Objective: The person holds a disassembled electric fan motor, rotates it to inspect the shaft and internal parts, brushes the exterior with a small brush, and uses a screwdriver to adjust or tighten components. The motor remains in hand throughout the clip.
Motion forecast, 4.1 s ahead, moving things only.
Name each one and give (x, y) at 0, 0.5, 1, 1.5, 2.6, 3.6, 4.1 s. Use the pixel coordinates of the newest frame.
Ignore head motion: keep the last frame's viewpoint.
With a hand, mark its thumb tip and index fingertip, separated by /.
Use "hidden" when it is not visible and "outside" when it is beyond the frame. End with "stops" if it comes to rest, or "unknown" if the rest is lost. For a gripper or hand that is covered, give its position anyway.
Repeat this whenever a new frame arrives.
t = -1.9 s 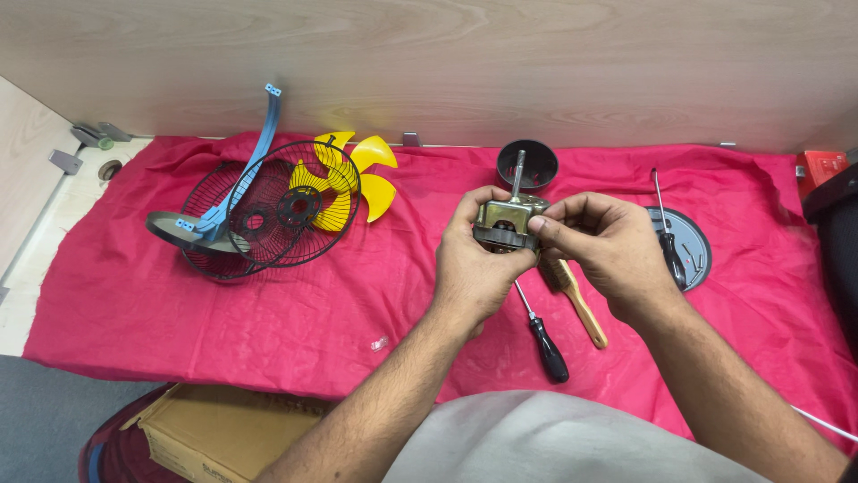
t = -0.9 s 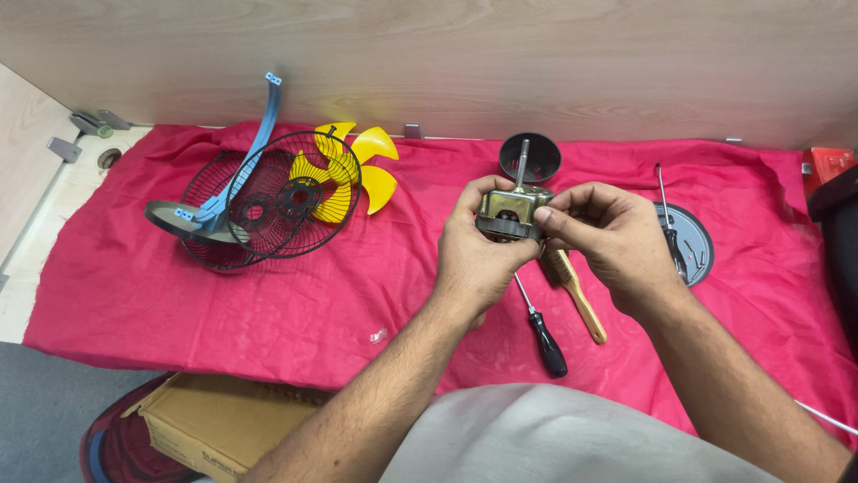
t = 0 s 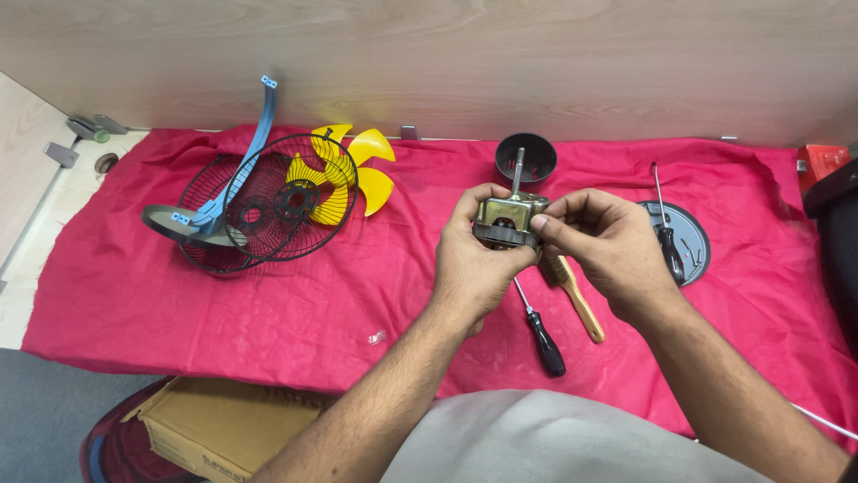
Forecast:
metal fan motor: (507, 221) (505, 221) (504, 221) (501, 220) (497, 213) (522, 193) (520, 208)
left hand: (537, 253)/(508, 195) (536, 250)/(508, 194) (533, 250)/(505, 193) (530, 250)/(501, 193) (521, 236)/(486, 183) (532, 250)/(526, 155) (532, 253)/(525, 182)
right hand: (544, 221)/(545, 221) (546, 218)/(542, 217) (535, 220)/(542, 219) (539, 220)/(539, 219) (534, 234)/(548, 184) (538, 244)/(533, 169) (536, 256)/(528, 186)

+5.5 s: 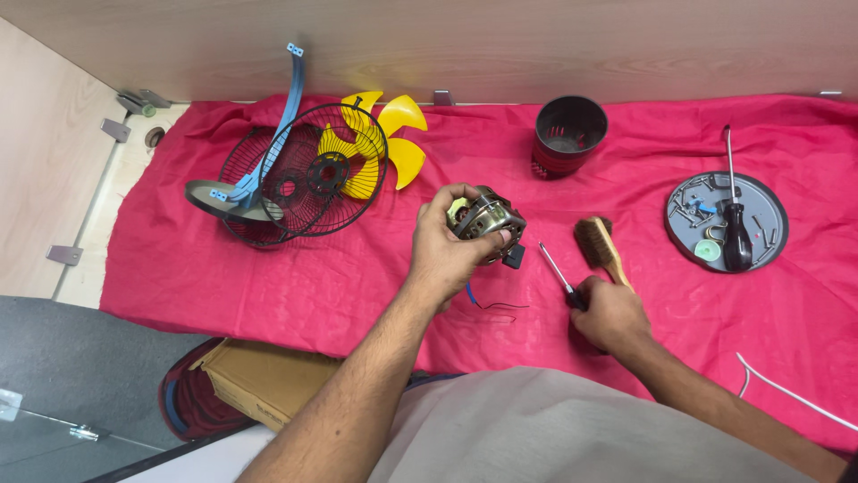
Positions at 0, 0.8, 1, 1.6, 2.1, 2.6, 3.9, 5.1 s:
metal fan motor: (485, 223) (471, 217) (472, 217) (472, 215) (473, 217) (468, 210) stops
black-handled screwdriver: (572, 295) (556, 252) (555, 253) (555, 255) (552, 245) (557, 229) (555, 236) (558, 224)
left hand: (505, 241)/(476, 195) (494, 228)/(462, 188) (494, 225)/(463, 189) (496, 232)/(461, 189) (495, 221)/(466, 187) (490, 215)/(456, 184) (487, 220)/(448, 180) (485, 216)/(448, 176)
right hand: (574, 311)/(582, 294) (559, 272)/(558, 239) (560, 273)/(557, 243) (572, 288)/(579, 268) (564, 260)/(574, 261) (574, 245)/(587, 237) (568, 257)/(587, 240) (582, 247)/(598, 232)

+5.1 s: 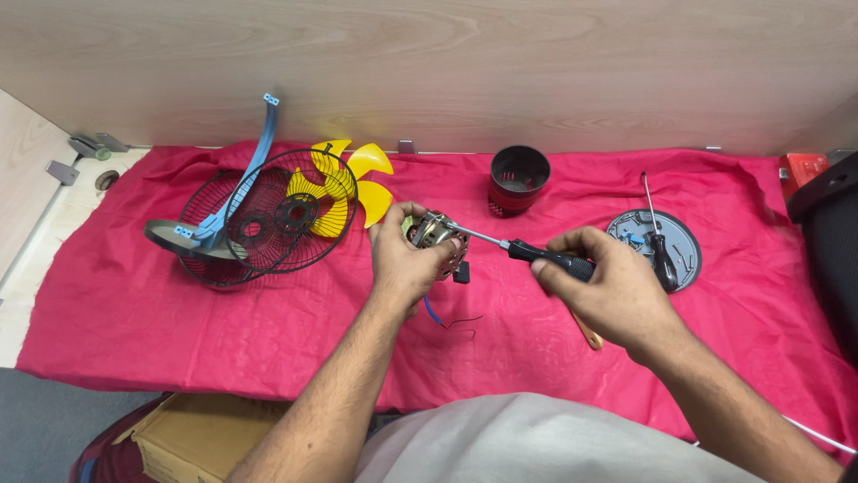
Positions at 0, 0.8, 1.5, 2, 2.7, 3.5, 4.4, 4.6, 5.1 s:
metal fan motor: (436, 240) (432, 237) (430, 242) (430, 247) (432, 239) (438, 255) (435, 258) (437, 256) (432, 240)
black-handled screwdriver: (519, 250) (514, 251) (514, 258) (515, 258) (518, 254) (518, 260) (515, 268) stops
left hand: (456, 246)/(422, 211) (452, 246)/(418, 210) (451, 251)/(418, 214) (451, 256)/(418, 221) (453, 248)/(422, 213) (459, 262)/(428, 229) (454, 269)/(421, 230) (456, 265)/(423, 232) (453, 250)/(419, 212)
right hand: (540, 268)/(553, 256) (543, 257)/(552, 281) (535, 281)/(549, 275) (542, 275)/(553, 275) (547, 286)/(561, 274) (536, 281)/(556, 253) (528, 285)/(546, 264) (548, 281)/(554, 298) (521, 291)/(543, 279)

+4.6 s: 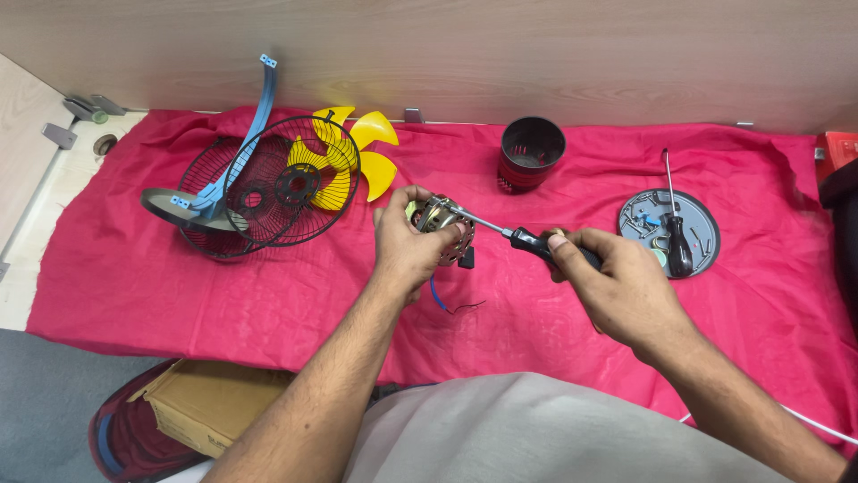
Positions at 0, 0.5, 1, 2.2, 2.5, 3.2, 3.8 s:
metal fan motor: (441, 225) (437, 208) (437, 206) (436, 204) (435, 202) (432, 190) (438, 192)
black-handled screwdriver: (524, 240) (522, 239) (527, 236) (525, 234) (522, 232) stops
left hand: (461, 235)/(428, 199) (458, 219)/(424, 178) (460, 223)/(424, 182) (458, 220)/(424, 181) (457, 216)/(425, 176) (455, 208)/(420, 166) (460, 209)/(425, 170)
right hand: (557, 254)/(562, 273) (528, 265)/(552, 252) (558, 269)/(565, 260) (557, 254)/(564, 269) (549, 265)/(565, 262) (533, 248)/(552, 243) (543, 245)/(552, 265)

